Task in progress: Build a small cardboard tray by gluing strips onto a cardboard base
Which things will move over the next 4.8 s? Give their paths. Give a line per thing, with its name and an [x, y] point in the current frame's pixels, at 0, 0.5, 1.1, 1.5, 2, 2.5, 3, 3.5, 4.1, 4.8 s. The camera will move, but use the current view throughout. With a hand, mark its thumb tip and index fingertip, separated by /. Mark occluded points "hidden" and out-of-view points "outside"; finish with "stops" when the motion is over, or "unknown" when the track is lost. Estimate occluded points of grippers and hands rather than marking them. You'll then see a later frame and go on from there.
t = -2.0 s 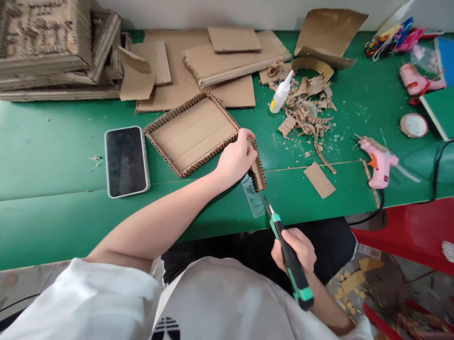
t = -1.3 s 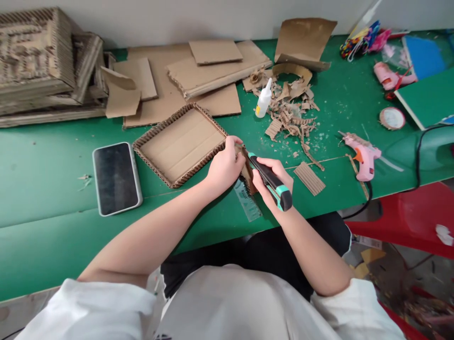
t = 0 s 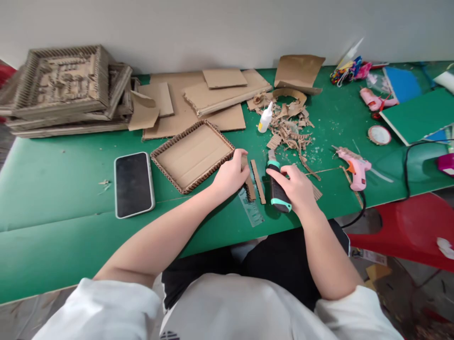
cardboard tray: [193, 156] [193, 156] [194, 153] [195, 157] [204, 177] stops
black and green utility knife: [277, 184] [272, 192] [270, 174] stops
clear plastic ruler: [250, 205] [223, 205] [223, 205] [223, 205] [223, 205] [223, 205] [223, 205] hidden hidden hidden
narrow corrugated cardboard strip: [258, 181] [258, 181] [258, 181] [243, 168] [219, 147] [186, 118] [198, 145] [199, 146] [199, 145] [195, 145]
small rectangular cardboard piece: [249, 185] [253, 187] [247, 180] [247, 177] [259, 155] stops
left hand: [245, 168]/[247, 155] [250, 169]/[248, 156] [213, 173]/[210, 170] [214, 176]/[211, 175] [231, 168]/[227, 146] [196, 144]/[202, 139] [183, 147]/[186, 147] [187, 150]/[186, 150] [182, 149]/[188, 145] [171, 145]/[183, 144]
right hand: [281, 179]/[267, 170] [277, 173]/[268, 171] [254, 168]/[258, 172] [242, 181]/[244, 158] [259, 133]/[259, 139] [185, 101]/[180, 99] [211, 141]/[209, 142] [212, 145]/[211, 146] [215, 143]/[213, 146] [218, 143]/[207, 147]

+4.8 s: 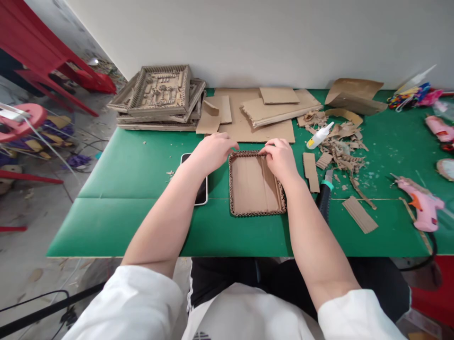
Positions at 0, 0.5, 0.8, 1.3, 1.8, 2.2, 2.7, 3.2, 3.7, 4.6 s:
left hand: [232, 150]/[239, 150] [233, 153]/[243, 156] [228, 150]/[238, 152] [220, 152]/[231, 151] [225, 153]/[233, 152] [225, 154]/[231, 153] [226, 154]/[231, 155] [226, 154]/[231, 154] [228, 152]/[233, 155] [237, 157]/[238, 156]
right hand: [271, 154]/[259, 155] [270, 153]/[259, 156] [280, 151]/[267, 153] [277, 153]/[265, 154] [275, 153]/[262, 155] [280, 153]/[267, 153] [278, 152]/[265, 153] [281, 151]/[267, 151] [276, 153]/[263, 154] [262, 156]/[260, 157]

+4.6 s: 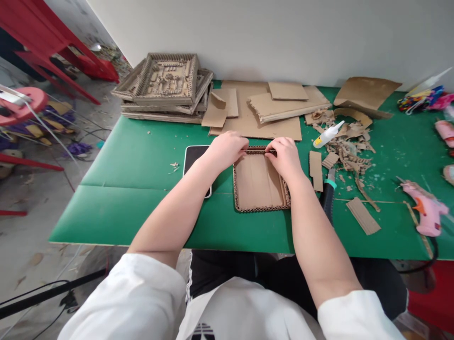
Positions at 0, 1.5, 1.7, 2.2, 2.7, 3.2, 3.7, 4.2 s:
left hand: [243, 153]/[244, 151] [238, 146]/[239, 147] [239, 152]/[241, 152] [240, 149]/[240, 148] [240, 147]/[243, 148] [230, 141]/[237, 143] [227, 144]/[237, 149] [227, 146]/[236, 150]
right hand: [268, 153]/[265, 153] [267, 151]/[263, 150] [267, 150]/[262, 148] [272, 149]/[265, 151] [274, 149]/[263, 148] stops

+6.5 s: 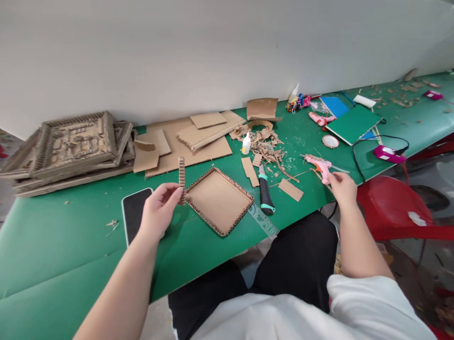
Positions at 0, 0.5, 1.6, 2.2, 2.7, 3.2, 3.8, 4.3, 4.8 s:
narrow corrugated cardboard strip: [182, 180] [169, 180] [136, 175] [138, 174] [143, 174] [146, 174] [148, 174] [149, 174] [166, 178]
pink hot glue gun: [321, 167] hidden [206, 180] stops
left hand: [184, 189]/[180, 189] [175, 187]/[175, 189] [142, 180]/[143, 185] [144, 180]/[145, 184] [147, 181]/[148, 184] [151, 181]/[151, 185] [152, 181]/[152, 185] [154, 181]/[154, 185] [166, 185]/[165, 186]

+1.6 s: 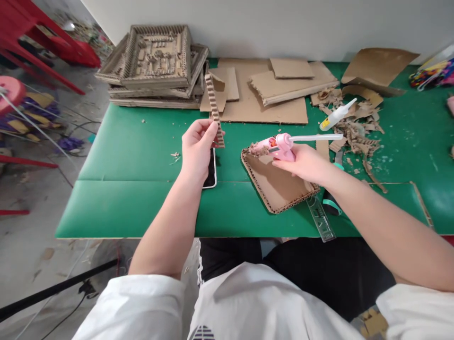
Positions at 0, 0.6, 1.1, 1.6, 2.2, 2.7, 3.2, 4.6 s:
narrow corrugated cardboard strip: [214, 111] [216, 111] [220, 113] [223, 115] [225, 115] [226, 116] [239, 128] [236, 134]
left hand: [218, 121]/[217, 127] [220, 121]/[218, 127] [222, 124]/[220, 128] [226, 125]/[223, 129] [227, 125]/[224, 130] [229, 126]/[225, 131] [236, 136]/[234, 136] [235, 143]/[235, 144]

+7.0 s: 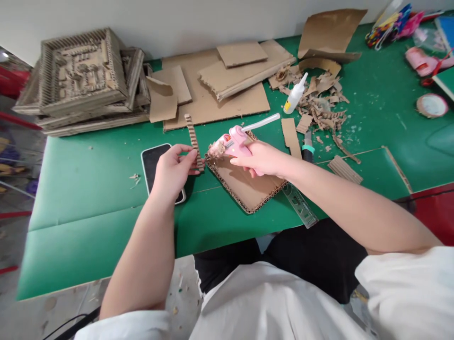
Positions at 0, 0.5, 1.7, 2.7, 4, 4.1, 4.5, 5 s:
narrow corrugated cardboard strip: [194, 143] [194, 143] [198, 140] [201, 140] stops
pink hot glue gun: [233, 143] [233, 142] [234, 141] [234, 142] [252, 131] [253, 131] [259, 128] [263, 125]
right hand: [230, 161]/[241, 167] [232, 161]/[237, 164] [233, 158]/[238, 163] [234, 160]/[244, 168] [250, 151]/[253, 154] [251, 150]/[255, 153] [256, 148]/[264, 152] [260, 146]/[264, 151]

